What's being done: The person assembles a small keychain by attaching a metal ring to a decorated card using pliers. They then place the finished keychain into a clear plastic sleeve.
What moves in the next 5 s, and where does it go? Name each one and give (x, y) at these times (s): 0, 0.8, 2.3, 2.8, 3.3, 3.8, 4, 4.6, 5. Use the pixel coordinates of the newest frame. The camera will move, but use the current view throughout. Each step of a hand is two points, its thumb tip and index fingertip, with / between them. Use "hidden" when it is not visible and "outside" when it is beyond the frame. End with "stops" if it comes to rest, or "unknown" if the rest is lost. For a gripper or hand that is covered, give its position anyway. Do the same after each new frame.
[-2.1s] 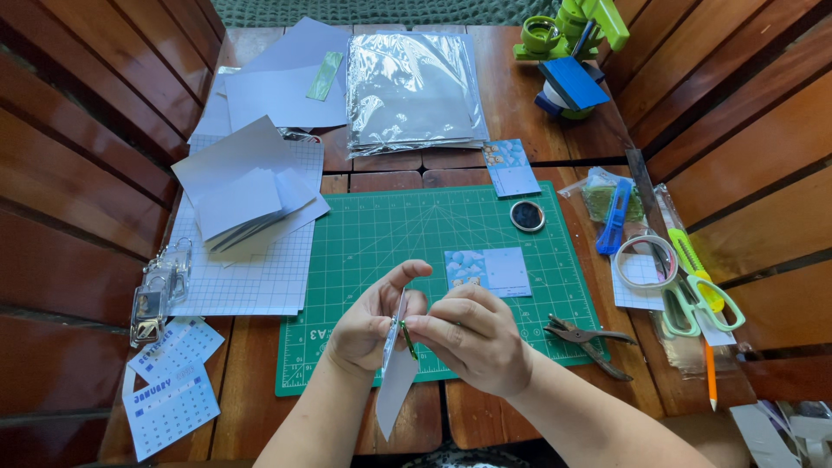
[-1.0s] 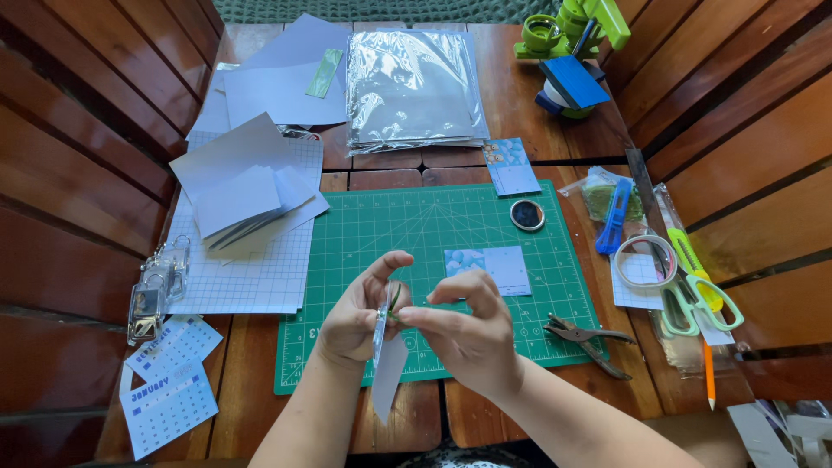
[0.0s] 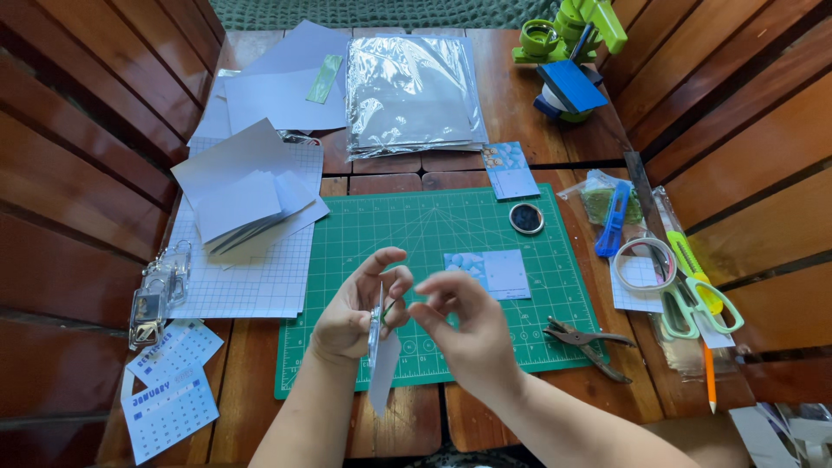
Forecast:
decorated card with acrylic keychain: (381, 348) (390, 354) (389, 359) (386, 357) (394, 353) (421, 324) (432, 315) (448, 315) (454, 314)
left hand: (370, 321)/(401, 257) (383, 328)/(408, 258) (375, 342)/(394, 279) (376, 338)/(391, 279) (382, 333)/(395, 299) (428, 308)/(421, 280) (444, 296)/(429, 271) (445, 284)/(445, 289) (440, 284)/(442, 296)
right hand: (413, 306)/(420, 294) (401, 323)/(401, 317) (393, 343)/(395, 324) (389, 346)/(389, 319) (401, 339)/(395, 313) (447, 287)/(426, 294) (442, 300)/(438, 283) (453, 291)/(450, 290) (456, 291)/(461, 296)

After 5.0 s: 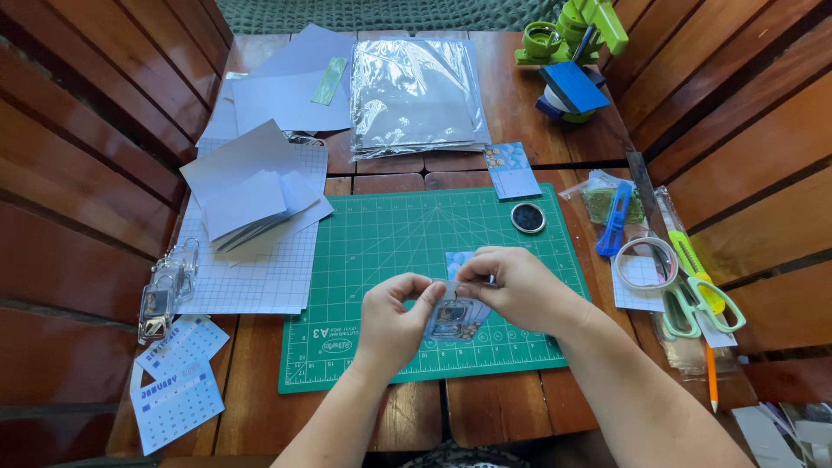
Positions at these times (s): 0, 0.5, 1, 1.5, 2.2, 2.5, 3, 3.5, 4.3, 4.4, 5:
decorated card with acrylic keychain: (455, 311) (460, 304) (466, 307) (469, 304) (367, 256) (302, 231) (407, 270) (427, 286) (430, 288) (424, 284) (332, 251)
left hand: (441, 282)/(443, 294) (440, 279)/(445, 273) (478, 327)/(469, 296) (473, 318)/(471, 297) (354, 271)/(356, 249) (293, 249)/(292, 222) (397, 291)/(399, 258) (415, 298)/(423, 264) (415, 299)/(426, 265) (410, 295)/(419, 261) (321, 265)/(317, 244)
right hand: (457, 288)/(461, 293) (458, 279)/(469, 288) (467, 266)/(469, 272) (470, 256)/(465, 267) (474, 309)/(471, 302) (461, 344)/(458, 337) (411, 274)/(413, 260) (436, 245)/(434, 244) (446, 246)/(433, 239) (452, 244)/(442, 236) (447, 334)/(440, 330)

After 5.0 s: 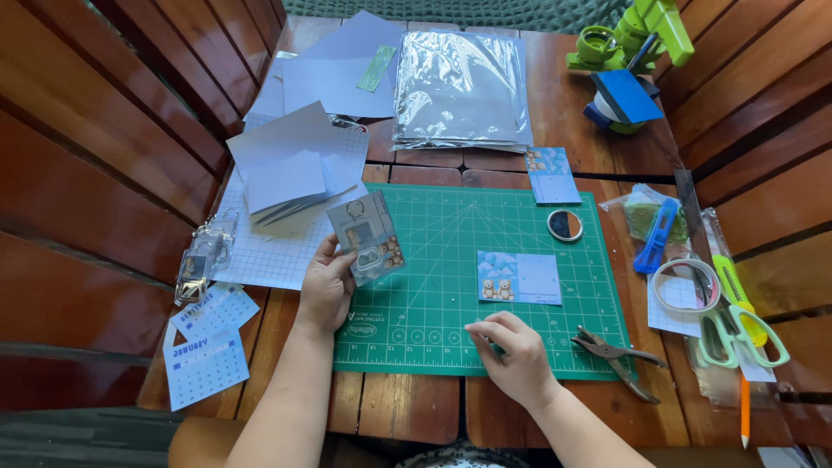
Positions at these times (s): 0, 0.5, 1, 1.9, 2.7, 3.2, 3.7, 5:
decorated card with acrylic keychain: (367, 238) (369, 240) (441, 278) (450, 279) (454, 270) (456, 268) (454, 269) (370, 262)
left hand: (354, 251)/(352, 229) (357, 249)/(357, 230) (433, 289)/(432, 259) (443, 288)/(444, 259) (447, 279)/(439, 236) (434, 241)/(450, 238) (431, 236)/(445, 234) (361, 252)/(354, 239)
right hand: (474, 335)/(468, 329) (466, 336)/(464, 336) (469, 270)/(470, 237) (469, 246)/(465, 243) (444, 278)/(454, 253) (447, 275)/(456, 249) (445, 275)/(456, 244) (485, 320)/(485, 300)

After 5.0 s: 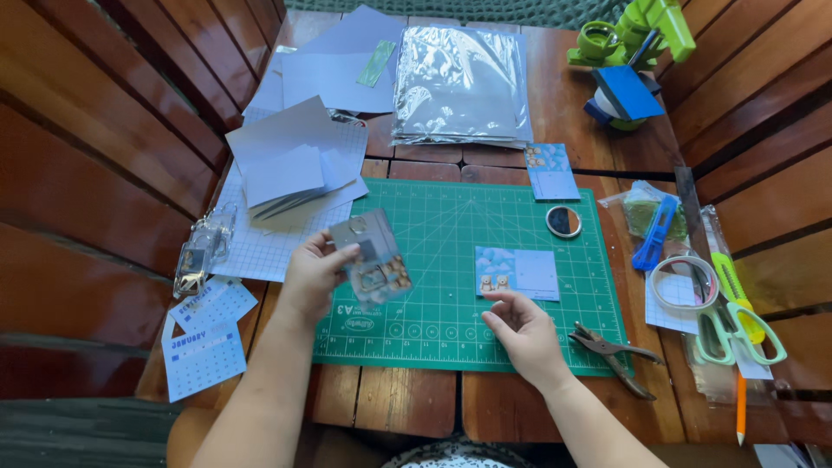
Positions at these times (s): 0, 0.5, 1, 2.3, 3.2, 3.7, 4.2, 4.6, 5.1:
decorated card with acrylic keychain: (370, 256) (344, 246) (378, 223) (607, 229) stops
small clear sleeve with pink label: (619, 199) (619, 199) (619, 199) (619, 199) (619, 199) (652, 210) (652, 207) (710, 184) (772, 125)
left hand: (362, 246)/(355, 233) (328, 240)/(326, 228) (363, 212)/(359, 202) (608, 211)/(588, 171) (359, 257)/(346, 236) (376, 268)/(369, 247) (371, 266)/(361, 250) (370, 265)/(362, 247) (394, 267)/(392, 249)
right hand: (485, 315)/(485, 295) (476, 330)/(472, 320) (474, 331)/(471, 324) (473, 335)/(471, 335) (708, 279)/(709, 269) (652, 207)/(656, 205) (672, 177)/(670, 178) (768, 156)/(765, 153) outside

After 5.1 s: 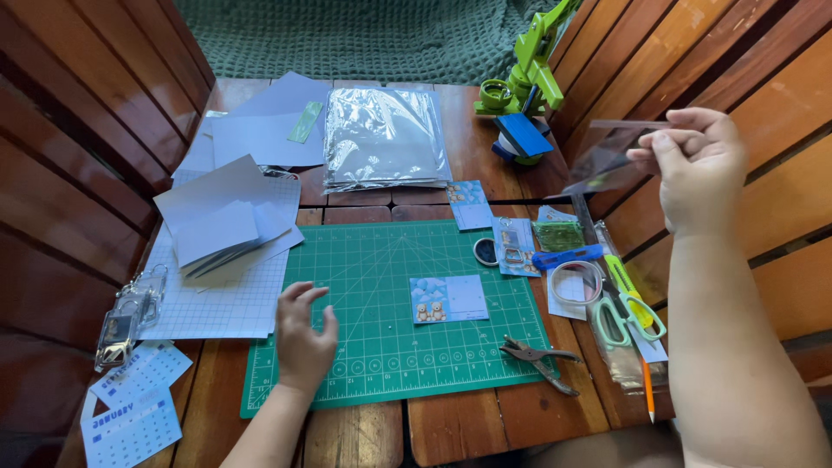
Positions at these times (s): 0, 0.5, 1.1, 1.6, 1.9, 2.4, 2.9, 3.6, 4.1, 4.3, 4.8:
small clear sleeve with pink label: (611, 156) (512, 234) (451, 306) (411, 295) (401, 282) (390, 291) (468, 180) (467, 128) stops
left hand: (329, 307)/(325, 290) (478, 313)/(474, 282) (420, 306)/(417, 296) (379, 293)/(373, 282) (378, 292)/(373, 280) (382, 290)/(375, 277) (372, 293)/(362, 275) (373, 293)/(361, 276) (373, 291)/(363, 275) (373, 290)/(364, 274) (382, 294)/(372, 278)
right hand: (662, 130)/(673, 119) (565, 182)/(573, 158) (500, 305)/(484, 249) (449, 292)/(446, 274) (433, 241)/(438, 244) (384, 276)/(390, 276) (474, 161)/(481, 151) (473, 176)/(468, 169) (635, 310)/(629, 292) (646, 364)/(648, 348) (621, 385)/(623, 353)

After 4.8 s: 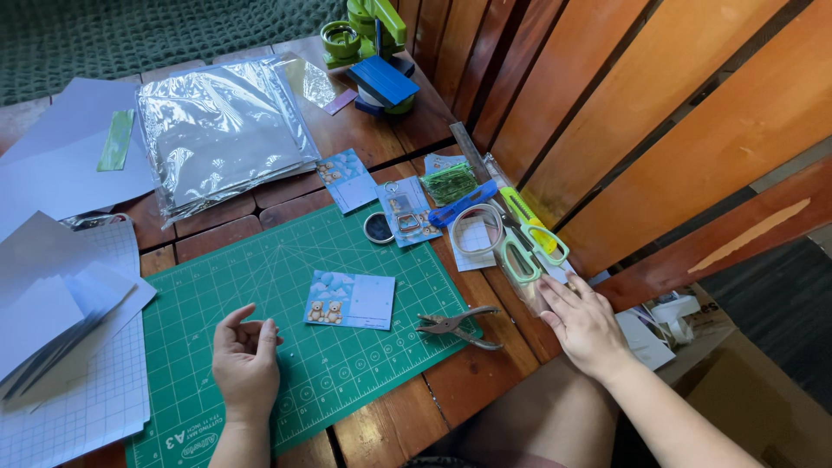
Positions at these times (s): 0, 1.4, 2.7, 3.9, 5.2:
long clear plastic sleeve: (536, 298) (560, 296) (343, 349) (340, 337) hidden
left hand: (269, 322)/(252, 308) (290, 324)/(274, 309) (283, 376)/(278, 361) (277, 360)/(266, 365) (253, 357)/(258, 358)
right hand: (543, 314)/(539, 282) (631, 286)/(609, 271) (422, 277)/(415, 276) (422, 282)/(414, 279) (117, 328)/(50, 308)

